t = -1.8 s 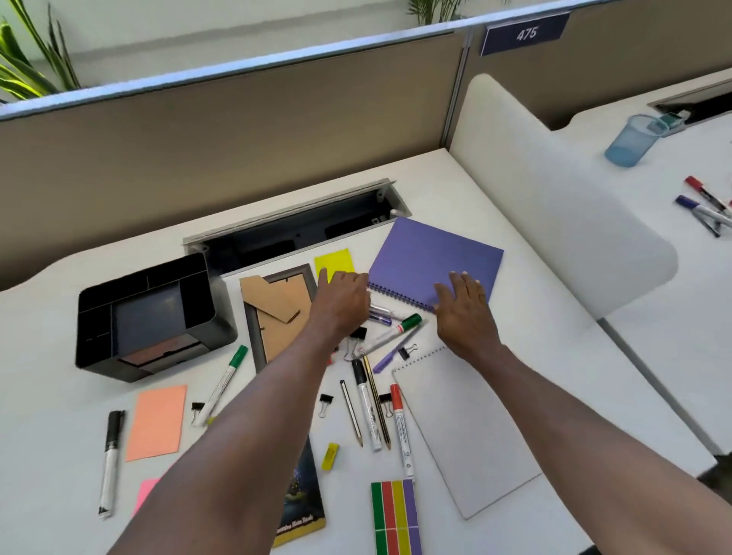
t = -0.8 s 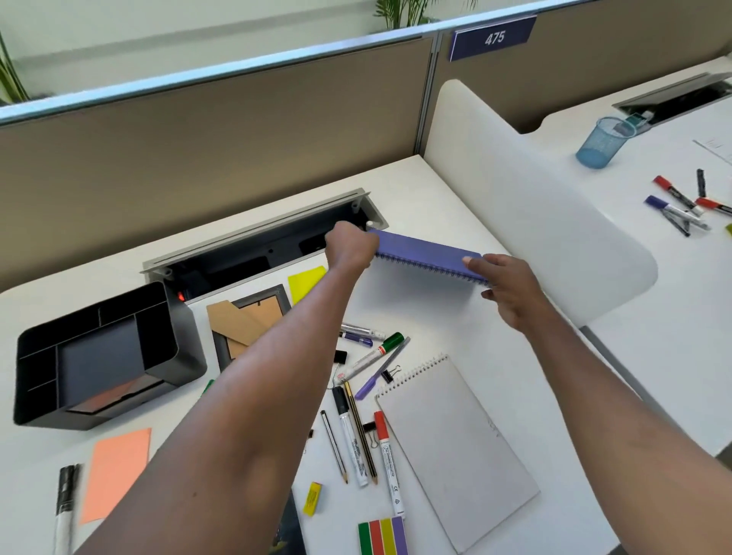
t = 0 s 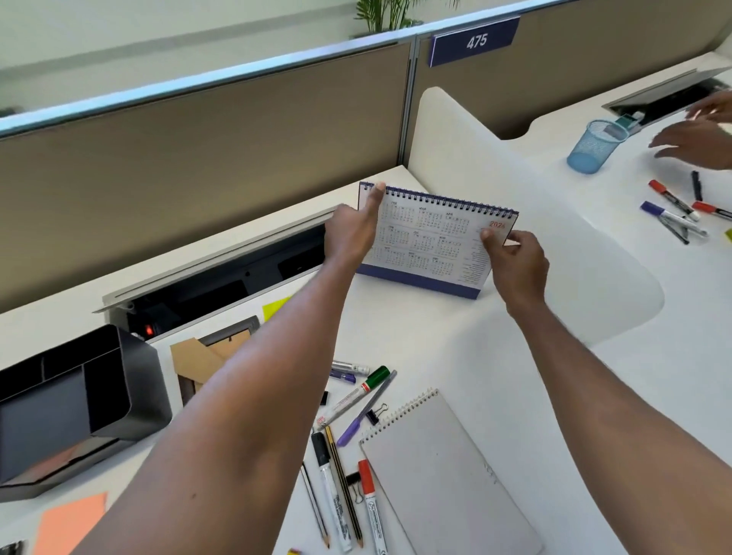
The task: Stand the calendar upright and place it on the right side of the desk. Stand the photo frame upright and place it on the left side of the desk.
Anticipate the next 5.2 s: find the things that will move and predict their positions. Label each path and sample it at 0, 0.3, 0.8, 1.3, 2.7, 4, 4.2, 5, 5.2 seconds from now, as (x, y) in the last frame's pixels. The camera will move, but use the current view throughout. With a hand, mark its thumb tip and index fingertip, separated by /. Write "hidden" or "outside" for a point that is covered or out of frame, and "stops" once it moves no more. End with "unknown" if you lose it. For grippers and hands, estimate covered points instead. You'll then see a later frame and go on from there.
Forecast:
dark brown photo frame: (217, 359) (217, 359) (217, 359) (217, 359) (217, 359) (238, 375) (239, 372) (217, 364) (216, 404)
left hand: (381, 182)/(368, 226) (376, 224)/(360, 256) (387, 260)/(374, 255) (385, 268)/(372, 256) (274, 331)/(236, 301) (200, 406)/(201, 424) (197, 403)/(205, 422) (86, 379)/(93, 448) (41, 425)/(68, 480)
right hand: (486, 229)/(501, 236) (461, 280)/(476, 270) (459, 291)/(465, 276) (460, 295)/(460, 285) (401, 355)/(418, 323) (274, 404)/(261, 389) (284, 405)/(264, 391) (236, 354)/(234, 348) (209, 376)/(205, 374)

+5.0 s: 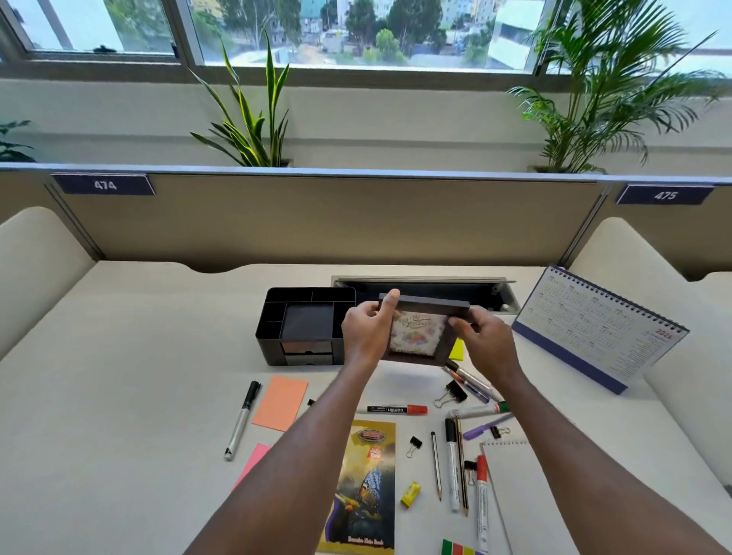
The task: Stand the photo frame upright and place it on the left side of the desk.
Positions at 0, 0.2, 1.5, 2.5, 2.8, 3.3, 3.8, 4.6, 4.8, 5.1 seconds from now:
dark brown photo frame: (417, 332) (408, 355) (186, 373) (158, 332) (164, 338) (164, 334) (172, 334) (170, 329) stops
left hand: (394, 293)/(382, 327) (374, 303)/(364, 337) (106, 345)/(131, 366) (115, 317)/(133, 328) (136, 347)/(132, 364) (136, 352)/(132, 344) (144, 355)/(133, 346) (151, 350)/(151, 338) (152, 351)/(150, 340) (144, 347)/(143, 342)
right hand: (454, 320)/(452, 317) (440, 323)/(435, 322) (212, 342)/(197, 337) (176, 312)/(168, 306) (174, 335)/(168, 328) (182, 342)/(169, 326) (189, 342)/(176, 327) (186, 336)/(175, 319) (185, 336)/(175, 318) (186, 340)/(178, 323)

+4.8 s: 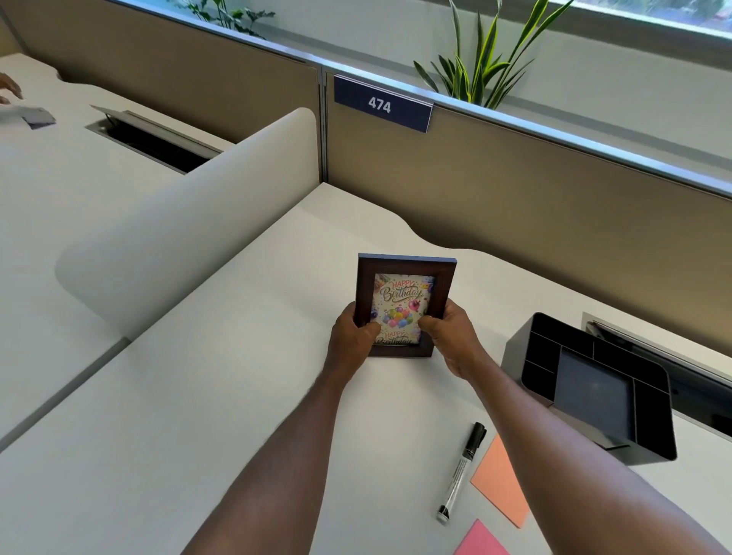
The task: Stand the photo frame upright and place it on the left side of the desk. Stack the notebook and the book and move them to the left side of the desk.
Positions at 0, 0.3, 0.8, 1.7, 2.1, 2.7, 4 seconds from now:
left hand: (377, 323)/(373, 306) (375, 318)/(369, 307) (363, 330)/(328, 306) (534, 510)/(512, 458) outside outside outside
right hand: (419, 326)/(415, 299) (419, 331)/(415, 306) (429, 348)/(446, 315) (586, 539)/(588, 489) outside outside outside

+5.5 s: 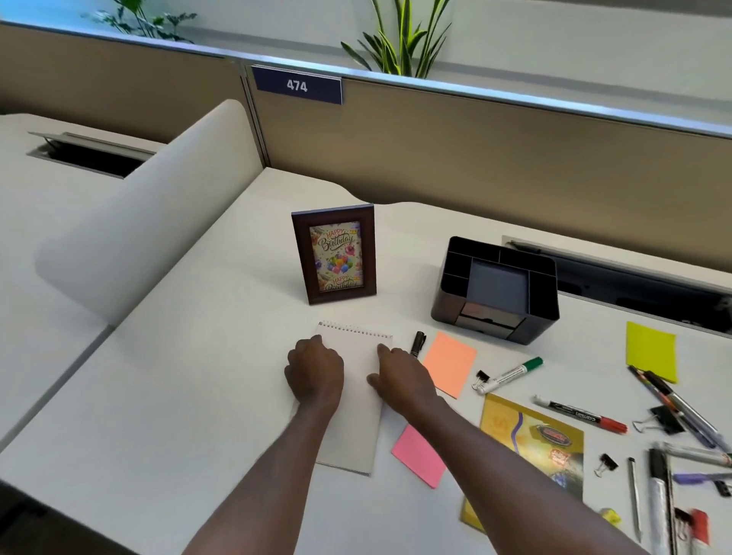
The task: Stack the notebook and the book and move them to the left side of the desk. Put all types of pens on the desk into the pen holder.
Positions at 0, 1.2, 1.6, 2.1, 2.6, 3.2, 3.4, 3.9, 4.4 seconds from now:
grey spiral notebook: (352, 398) (352, 470) stops
yellow illustrated book: (535, 452) (544, 489) (547, 481) (447, 415) (344, 391) (351, 397) (339, 403) (337, 386) (337, 386)
left hand: (322, 355)/(320, 348) (525, 440)/(506, 428) (518, 406)/(506, 391) (412, 356)/(403, 341) (314, 353)/(319, 351) (325, 354)/(324, 347) (365, 349)/(355, 332) (427, 347)/(417, 349) (418, 343)/(410, 347)
right hand: (371, 374)/(384, 360) (582, 462)/(579, 453) (587, 445)/(584, 442) (488, 427)/(480, 397) (378, 397)/(379, 374) (379, 398)/(386, 378) (398, 389)/(410, 371) (539, 391)/(550, 388) (520, 349)/(537, 363)

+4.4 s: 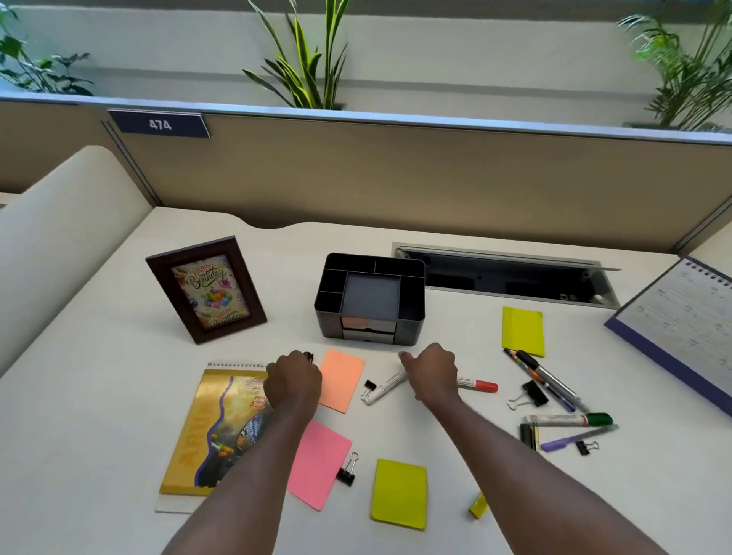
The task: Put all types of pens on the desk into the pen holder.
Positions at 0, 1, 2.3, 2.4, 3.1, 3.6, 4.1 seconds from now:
black-capped white marker: (307, 358) (409, 276) hidden hidden (405, 291) hidden hidden
green-capped white marker: (389, 385) (466, 357) (426, 280) stops
red-capped marker with black label: (469, 385) (469, 385) (469, 385) (469, 385) (482, 371) (432, 285) (409, 264)
black-capped white marker: (547, 375) (547, 375) (547, 375) (547, 375) (530, 360) (529, 356) (512, 313)
left hand: (306, 365)/(300, 369) (407, 254)/(405, 252) (421, 280)/(421, 257) (445, 303)/(446, 283) (468, 384)/(483, 367) (437, 282)/(435, 262) (418, 260)/(414, 255)
right hand: (401, 353)/(418, 364) (481, 316)/(490, 325) (452, 287)/(457, 271) (483, 305)/(483, 294) (547, 366)/(538, 361) (545, 361)/(539, 352) (518, 288)/(522, 266)

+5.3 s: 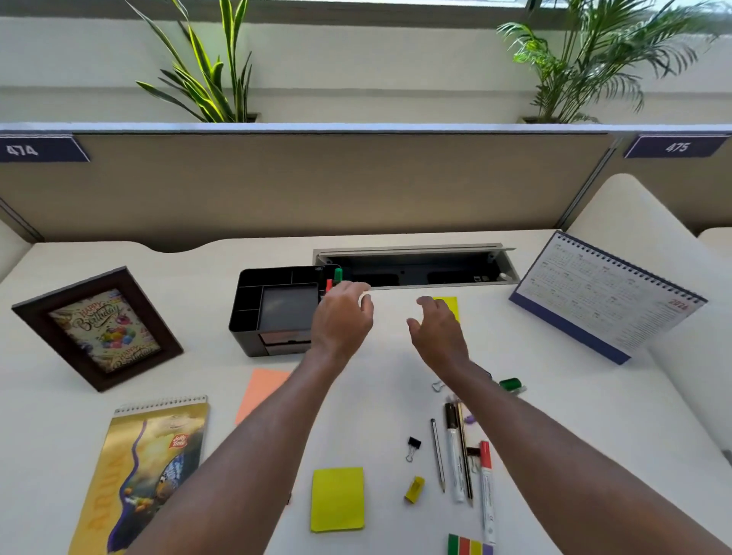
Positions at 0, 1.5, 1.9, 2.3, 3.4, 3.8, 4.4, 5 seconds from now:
black-capped white marker: (455, 451) (391, 380) (317, 290) (323, 277) hidden hidden hidden hidden
green-capped white marker: (507, 386) (506, 420) (494, 388) (419, 304) (329, 300) (329, 300) (329, 300) hidden
red-capped white marker: (487, 491) (487, 491) (487, 491) (487, 491) (487, 491) (487, 491) (469, 489) (353, 330)
left hand: (364, 296)/(367, 287) (386, 334)/(383, 341) (317, 257)/(312, 244) (326, 281)/(326, 274) (382, 327)/(377, 315) (502, 436)/(474, 421) (490, 443)/(482, 440) (355, 295)/(355, 291)
right hand: (412, 320)/(421, 303) (507, 380)/(513, 382) (505, 348)/(524, 340) (439, 280)/(450, 269) (409, 315)/(405, 308) (506, 364)/(500, 362) (506, 375)/(500, 376) (360, 309)/(342, 294)

